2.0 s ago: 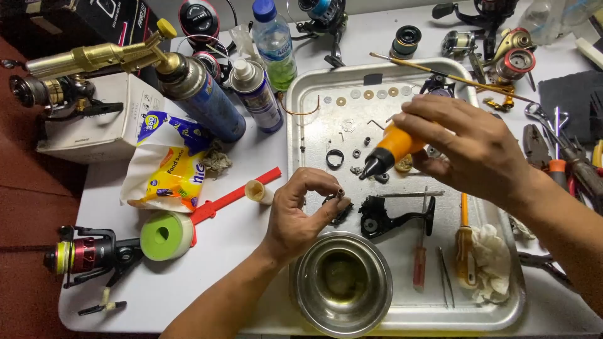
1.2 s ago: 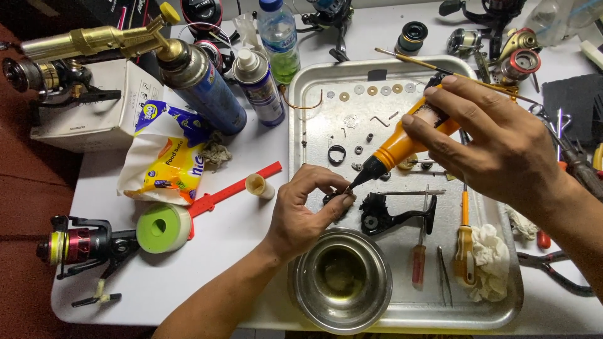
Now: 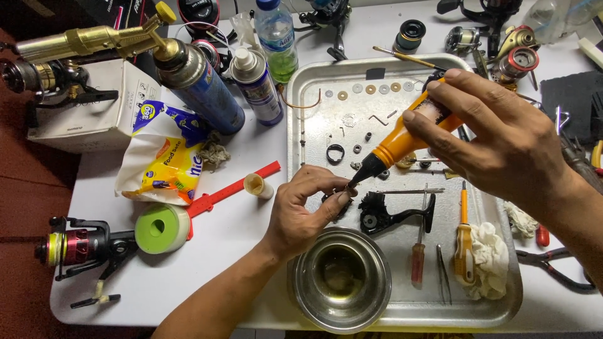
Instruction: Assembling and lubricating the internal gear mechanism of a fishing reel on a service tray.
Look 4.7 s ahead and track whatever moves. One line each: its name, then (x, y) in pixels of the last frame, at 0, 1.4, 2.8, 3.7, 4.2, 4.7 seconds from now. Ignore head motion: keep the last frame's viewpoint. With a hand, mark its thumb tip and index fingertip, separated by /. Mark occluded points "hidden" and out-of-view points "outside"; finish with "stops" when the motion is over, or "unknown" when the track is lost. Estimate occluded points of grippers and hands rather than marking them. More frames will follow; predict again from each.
orange oil bottle: (409, 134) (467, 39) (373, 41) stops
brass pinion gear: (350, 189) (345, 184) (340, 176) (345, 181) (345, 183) (336, 173)
left hand: (345, 198)/(348, 186) (344, 191)/(349, 182) (339, 184)/(328, 175) (344, 190)/(335, 176) (345, 192)/(335, 176) (338, 183)/(326, 168)
right hand: (422, 127)/(411, 117) (442, 66)/(472, 24) (413, 87)/(425, 70) (442, 211)/(439, 195) (453, 169)/(463, 153) (475, 146)/(465, 134)

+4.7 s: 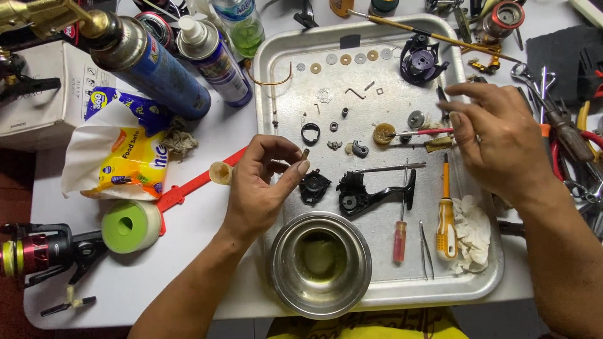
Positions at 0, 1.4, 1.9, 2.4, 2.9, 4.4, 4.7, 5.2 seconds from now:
brass pinion gear: (304, 155) (317, 165) (324, 155) (406, 140) (389, 181) (386, 187) (411, 170) (396, 190)
black reel body housing: (359, 198) (359, 198) (359, 198) (359, 198) (359, 198) (339, 180) (370, 174) (365, 210)
left hand: (307, 166)/(294, 151) (315, 173)/(308, 159) (310, 173)/(302, 149) (308, 169)/(310, 159) (314, 169)/(316, 158) (316, 171)/(331, 150) (302, 160)/(313, 149) (316, 167)/(323, 162)
right hand: (454, 116)/(444, 103) (355, 175)/(348, 151) (343, 158)/(340, 147) (423, 143)/(419, 137) (402, 177)/(396, 184) (408, 178)/(399, 181) (428, 155)/(420, 164) (413, 181)/(406, 186)

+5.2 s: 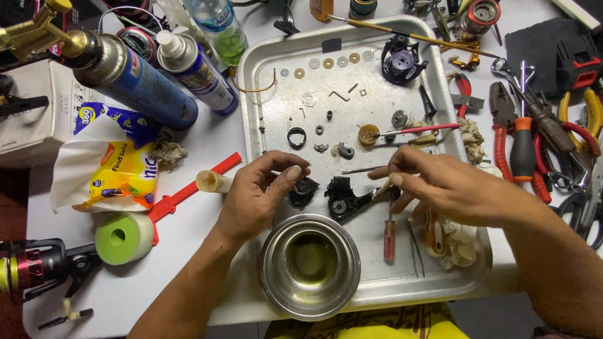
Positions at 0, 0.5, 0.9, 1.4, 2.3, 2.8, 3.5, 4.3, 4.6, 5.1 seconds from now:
brass pinion gear: (382, 189) (449, 196) (466, 199) (469, 196) (466, 193) stops
left hand: (297, 172)/(305, 166) (409, 192)/(417, 175) (439, 159)/(421, 164) (436, 162)/(417, 172) (416, 163)/(415, 164) (426, 159)/(412, 167) (423, 158)/(411, 168) (432, 167)/(412, 168) (429, 162)/(414, 170) (427, 163)/(417, 170)
right hand: (396, 180)/(391, 185) (457, 194)/(462, 196) (468, 193)/(470, 202) (470, 188)/(469, 201) (469, 186)/(468, 199) (469, 186)/(467, 198) (470, 182)/(460, 196) (469, 183)/(456, 198) (470, 183)/(449, 197) (468, 184)/(455, 199)

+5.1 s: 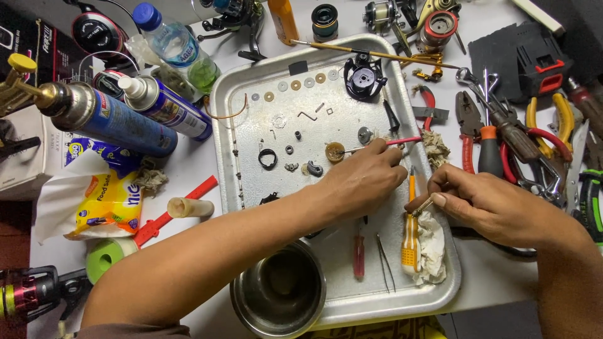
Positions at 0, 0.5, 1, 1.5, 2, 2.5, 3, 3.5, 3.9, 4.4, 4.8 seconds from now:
brass pinion gear: (423, 205) (423, 204) (413, 203) (295, 182) (261, 188) (266, 189) (266, 189) (266, 189) (266, 189) hidden hidden
crumpled white tissue: (431, 249) (431, 249) (431, 249) (431, 249) (431, 249) (431, 249) (358, 171) (286, 190) (293, 187) (300, 177) (296, 183)
small white bushing ring: hidden hidden (332, 156) (228, 201) (227, 226) hidden hidden hidden hidden hidden hidden
left hand: (394, 175)/(387, 182) (396, 185)/(403, 183) (331, 177)/(331, 154) (231, 205)/(210, 186) (229, 229)/(210, 209) (271, 236)/(254, 215) (315, 218)/(299, 187) (283, 194)/(264, 165) (286, 185)/(268, 147) (283, 183)/(264, 144) (282, 181)/(260, 142)
right hand: (433, 195)/(424, 209) (434, 198)/(430, 202) (424, 193)/(422, 193) (317, 169)/(319, 162) (281, 176)/(286, 169) (430, 241)/(428, 199) (374, 177)/(381, 159) (310, 183)/(310, 185) (310, 182)/(299, 164) (314, 173)/(306, 158) (321, 164)/(309, 161)

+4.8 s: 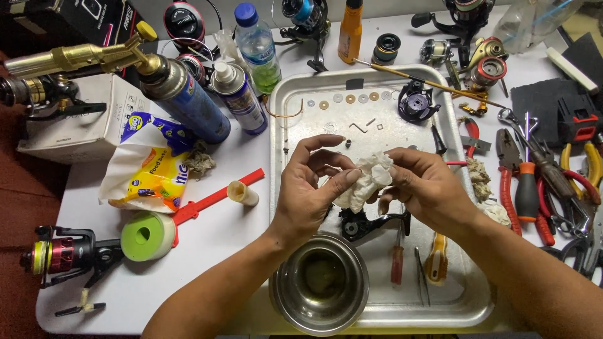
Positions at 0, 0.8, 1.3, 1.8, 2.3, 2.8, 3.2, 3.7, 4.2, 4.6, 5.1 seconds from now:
crumpled white tissue: (367, 181) (365, 194) (369, 200) (372, 198) (379, 194) (368, 187) (371, 194) (370, 194) (364, 197) (361, 198) (360, 200)
left hand: (359, 176)/(340, 139) (369, 185)/(352, 142) (372, 192)/(363, 154) (370, 197)/(367, 163) (361, 189)/(359, 149) (359, 183)/(353, 153) (367, 195)/(362, 148) (366, 191)/(356, 148) (362, 188)/(353, 149) stops
right hand: (388, 168)/(372, 165) (378, 186)/(363, 176) (383, 184)/(363, 176) (378, 186)/(368, 186) (382, 184)/(375, 184) (391, 170)/(397, 161) (380, 182)/(375, 181) (392, 172)/(381, 174) (387, 173)/(389, 156) (376, 182)/(375, 168) (377, 182)/(371, 177)

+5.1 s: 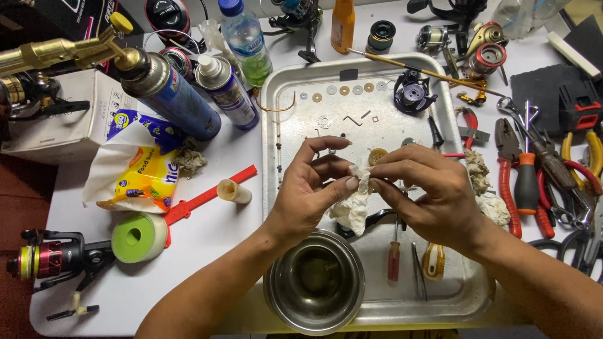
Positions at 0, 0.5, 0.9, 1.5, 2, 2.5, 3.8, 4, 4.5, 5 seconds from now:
brass pinion gear: hidden hidden hidden hidden hidden hidden (315, 183) (315, 183) (337, 170) (337, 176)
crumpled white tissue: (353, 199) (352, 201) (432, 233) (456, 266) stops
small white bushing ring: hidden hidden hidden (352, 191) (351, 182) (351, 194) (304, 162) (305, 159) (301, 159) (327, 177)
left hand: (354, 183)/(343, 144) (355, 183)/(350, 173) (341, 172)/(336, 141) (352, 198)/(354, 187) (347, 200)/(348, 175) (347, 206)/(349, 185) (304, 165)/(300, 155) (302, 162)/(298, 152) (302, 161)/(298, 151) (323, 182)/(320, 171)
right hand: (371, 179)/(365, 175) (369, 215)/(356, 210) (441, 241)/(435, 235) (413, 197)/(406, 194) (356, 184)/(349, 189) (351, 193)/(353, 188) (350, 173)/(348, 167) (323, 177)/(320, 173) (341, 178)/(340, 166) (343, 192)/(335, 182)

